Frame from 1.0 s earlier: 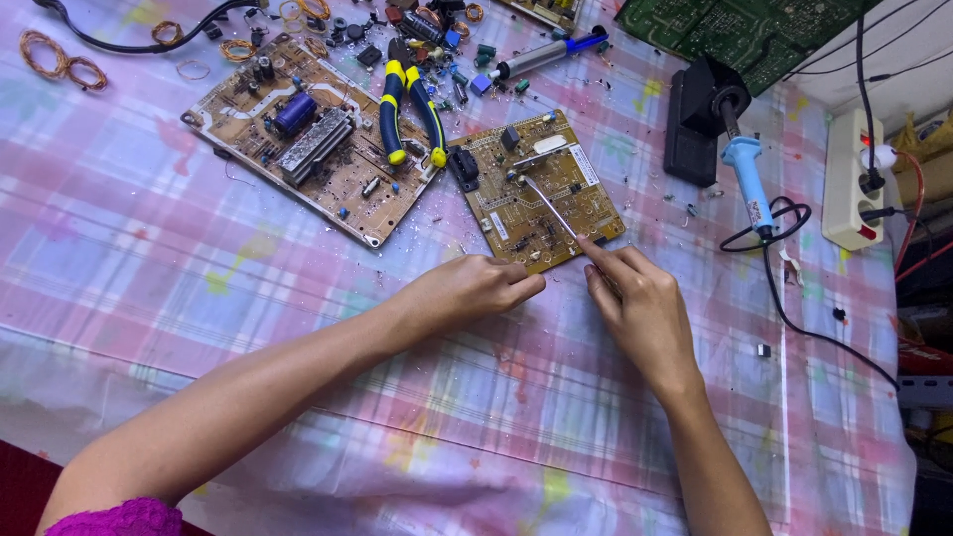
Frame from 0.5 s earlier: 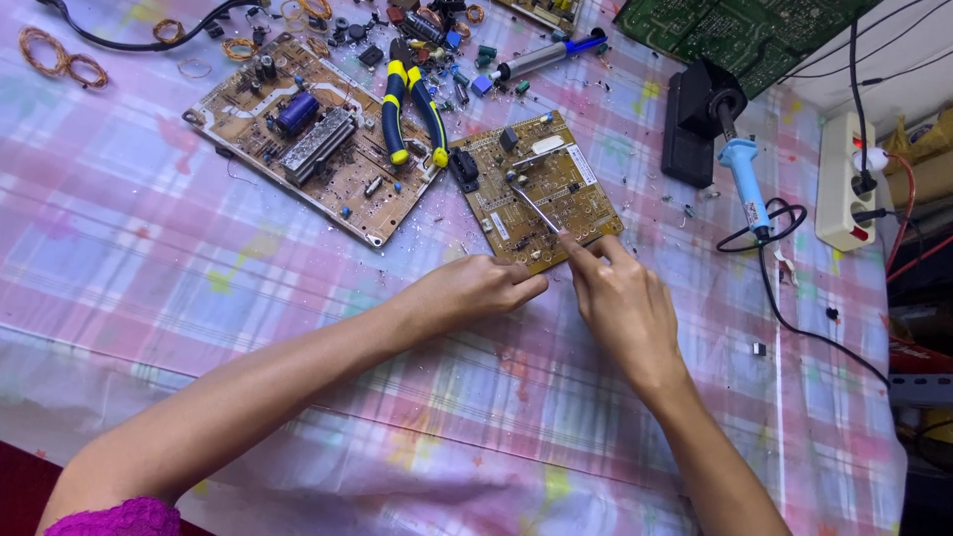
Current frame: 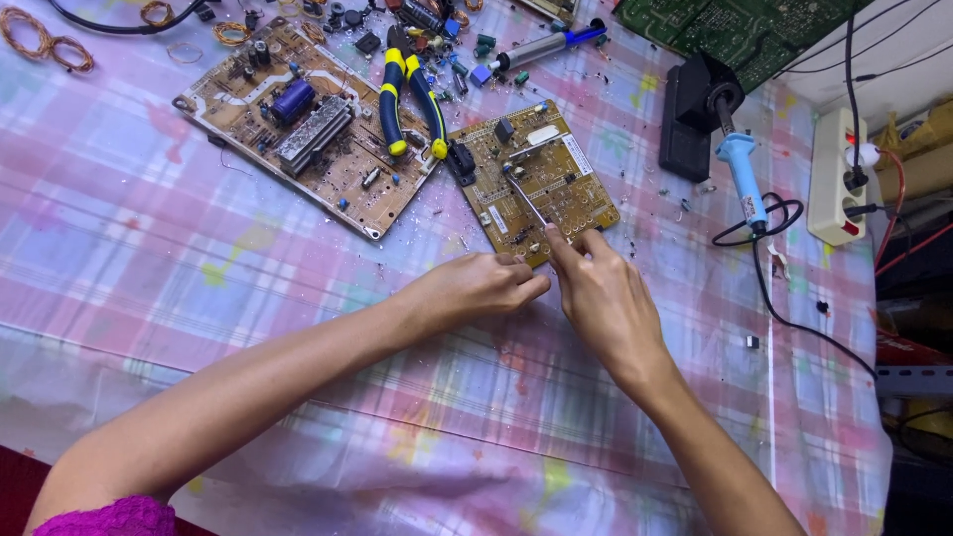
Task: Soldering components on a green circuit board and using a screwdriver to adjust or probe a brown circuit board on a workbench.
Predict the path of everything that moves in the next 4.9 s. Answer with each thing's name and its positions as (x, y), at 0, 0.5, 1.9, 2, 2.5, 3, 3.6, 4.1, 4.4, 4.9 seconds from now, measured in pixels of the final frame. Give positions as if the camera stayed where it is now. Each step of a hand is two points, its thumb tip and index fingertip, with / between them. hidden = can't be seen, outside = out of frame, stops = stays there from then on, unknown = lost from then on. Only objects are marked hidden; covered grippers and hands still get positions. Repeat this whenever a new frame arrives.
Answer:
left hand: (517, 276)/(528, 285) (515, 277)/(528, 284) (516, 276)/(534, 281) (517, 276)/(534, 281) (516, 269)/(534, 275) (515, 266)/(533, 273) (511, 264)/(532, 272) (513, 257)/(531, 269) (511, 261)/(529, 270) (503, 262)/(520, 273)
right hand: (561, 260)/(547, 235) (554, 255)/(544, 233) (556, 264)/(543, 236) (559, 266)/(545, 235) (550, 249)/(537, 225) (561, 237)/(546, 215) (555, 243)/(541, 222) (569, 228)/(544, 211) (565, 244)/(555, 214) (573, 227)/(550, 204)

